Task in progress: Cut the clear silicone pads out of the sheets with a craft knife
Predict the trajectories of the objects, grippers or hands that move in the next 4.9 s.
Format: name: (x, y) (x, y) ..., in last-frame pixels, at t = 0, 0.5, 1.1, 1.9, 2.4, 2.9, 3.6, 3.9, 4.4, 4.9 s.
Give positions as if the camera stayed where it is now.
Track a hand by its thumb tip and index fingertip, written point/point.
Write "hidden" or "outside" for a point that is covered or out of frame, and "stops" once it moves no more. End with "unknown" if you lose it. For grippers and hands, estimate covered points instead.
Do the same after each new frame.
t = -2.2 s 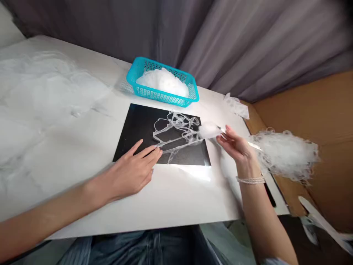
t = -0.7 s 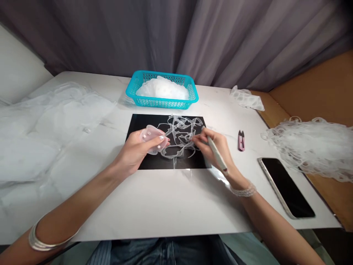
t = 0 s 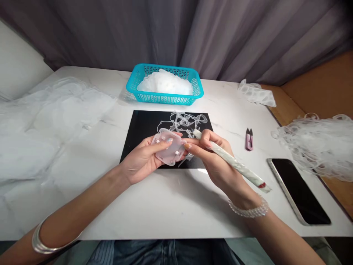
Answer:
white-handled craft knife: (232, 161) (239, 149) (230, 165) (247, 150) (223, 169) (224, 169) (223, 180) (223, 171) (227, 160) (233, 151)
clear silicone pad: (168, 146) (180, 139) (173, 146) (175, 148) (173, 151) (175, 148) (169, 151) (173, 147) (174, 153) (183, 146)
left hand: (173, 140)/(180, 137) (165, 130)/(181, 133) (160, 127)/(182, 134) (171, 140)/(183, 133) (171, 154)/(183, 146) (174, 157)/(175, 163) unknown
right hand: (187, 143)/(208, 149) (197, 134)/(218, 142) (192, 138)/(208, 151) (213, 124)/(222, 139) (188, 152)/(212, 159) (191, 154)/(212, 164) (188, 158)/(211, 172) (192, 152)/(214, 162) (191, 144)/(212, 148) (195, 136)/(214, 145)

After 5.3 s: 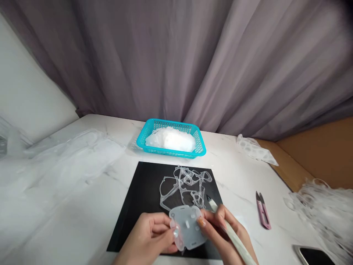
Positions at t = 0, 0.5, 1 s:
white-handled craft knife: (233, 236) (245, 247) outside
clear silicone pad: (188, 227) (185, 220) (189, 230)
left hand: (186, 225)/(180, 232) (177, 223)/(175, 228) (180, 237)/(174, 238)
right hand: (199, 213)/(222, 229) (198, 219)/(221, 230) (205, 232)/(230, 237)

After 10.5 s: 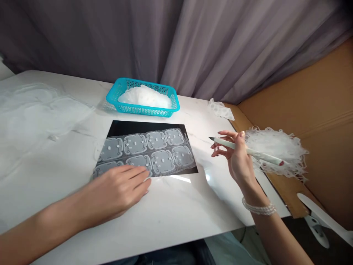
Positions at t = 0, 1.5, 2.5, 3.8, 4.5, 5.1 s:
white-handled craft knife: (247, 151) (199, 175) (224, 143) (212, 151) (203, 154) (202, 157)
sheet of molded silicone pads: hidden (136, 154) (134, 152) (147, 150) stops
clear silicone pad: (183, 155) (183, 155) (192, 144) (169, 145) (168, 148) (171, 146)
right hand: (238, 131)/(219, 134) (179, 156)/(174, 160) (207, 137)/(202, 138) (192, 139)/(204, 144) (184, 145)/(195, 145) (187, 147)/(196, 145)

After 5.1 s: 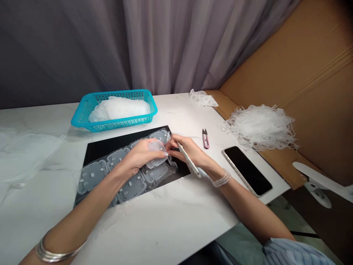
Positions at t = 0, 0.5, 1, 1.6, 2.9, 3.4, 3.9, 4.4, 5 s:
white-handled craft knife: (188, 159) (197, 151) (207, 187) (214, 172) (196, 169) (188, 111) (166, 107) (168, 142) (170, 150)
clear silicone pad: (157, 153) (157, 152) (136, 168) (149, 161) (145, 173) (163, 101) hidden hidden hidden
left hand: (169, 153)/(166, 147) (172, 154)/(167, 137) (148, 159)/(147, 158) (146, 159)/(152, 158) (140, 171)/(152, 165) (140, 175)/(146, 158) (152, 182)/(153, 164) (151, 161)/(154, 148) (152, 162)/(153, 150)
right hand: (170, 152)/(178, 147) (182, 142)/(190, 143) (158, 165)/(190, 174) (165, 155)/(190, 159) (158, 163)/(179, 158) (168, 99)/(182, 102) (149, 97)/(147, 104) (149, 140)/(151, 143) (150, 146)/(150, 151)

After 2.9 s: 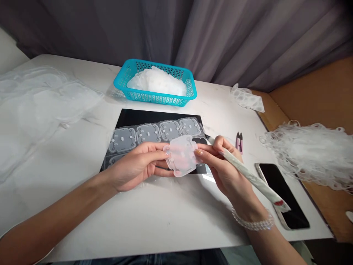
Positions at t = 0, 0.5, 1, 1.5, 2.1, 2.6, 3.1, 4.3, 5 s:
white-handled craft knife: (247, 174) (247, 103) (221, 91) (204, 131) (203, 140) (190, 145) (256, 123) (207, 144) (221, 136)
sheet of molded silicone pads: (152, 143) (152, 143) (152, 143) (152, 143) (152, 143) (152, 143) (150, 149) (144, 154) (144, 154)
clear silicone pad: (181, 155) (217, 83) hidden hidden hidden hidden hidden hidden hidden
clear silicone pad: (190, 127) (190, 127) (190, 127) (190, 127) (190, 127) (190, 127) (217, 120) (170, 135) (154, 125)
left hand: (175, 152)/(188, 150) (169, 155)/(176, 140) (175, 166)/(181, 149) (178, 145)/(183, 133) (178, 147)/(180, 135) (177, 148)/(180, 133) (176, 147)/(181, 131) (183, 132)/(179, 133) (158, 112)/(155, 112)
right hand: (197, 150)/(220, 154) (226, 82)/(243, 90) (207, 72)/(195, 82) (183, 123)/(181, 127) (182, 129)/(179, 134) (178, 130)/(172, 125) (228, 117)/(225, 112) (182, 131)/(197, 133) (208, 129)/(215, 130)

